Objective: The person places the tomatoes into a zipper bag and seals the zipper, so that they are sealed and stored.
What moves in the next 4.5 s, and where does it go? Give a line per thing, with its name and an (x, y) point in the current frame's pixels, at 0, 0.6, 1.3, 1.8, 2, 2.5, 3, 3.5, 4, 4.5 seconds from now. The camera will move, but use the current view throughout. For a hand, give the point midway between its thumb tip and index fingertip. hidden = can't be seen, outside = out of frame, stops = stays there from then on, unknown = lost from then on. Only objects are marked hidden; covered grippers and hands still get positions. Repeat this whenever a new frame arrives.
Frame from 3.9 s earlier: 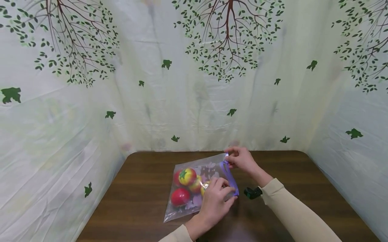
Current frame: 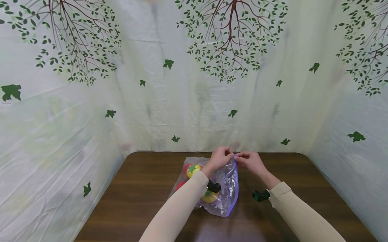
clear zipper bag of tomatoes: (209, 186) (205, 186) (203, 186) stops
left hand: (227, 155) (224, 156) (223, 156) (223, 156) (222, 155) (222, 156) (221, 155) (220, 154) (217, 153) (217, 153)
right hand: (229, 157) (226, 159) (225, 163) (225, 165) (225, 165) (224, 167) (224, 172) (222, 176) (222, 182) (222, 187)

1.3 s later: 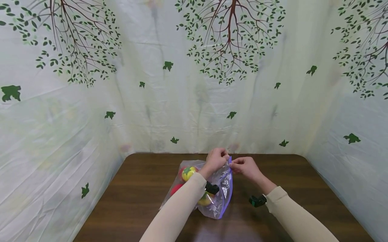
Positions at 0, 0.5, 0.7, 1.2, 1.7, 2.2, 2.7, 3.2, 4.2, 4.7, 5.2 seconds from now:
left hand: (222, 157) (222, 157) (221, 157) (221, 157) (220, 156) (219, 155) (216, 155) (216, 154) (214, 153) (213, 152) (214, 147)
right hand: (224, 165) (224, 166) (224, 167) (223, 169) (223, 173) (221, 177) (221, 183) (221, 188) (225, 205) (228, 214) (234, 210)

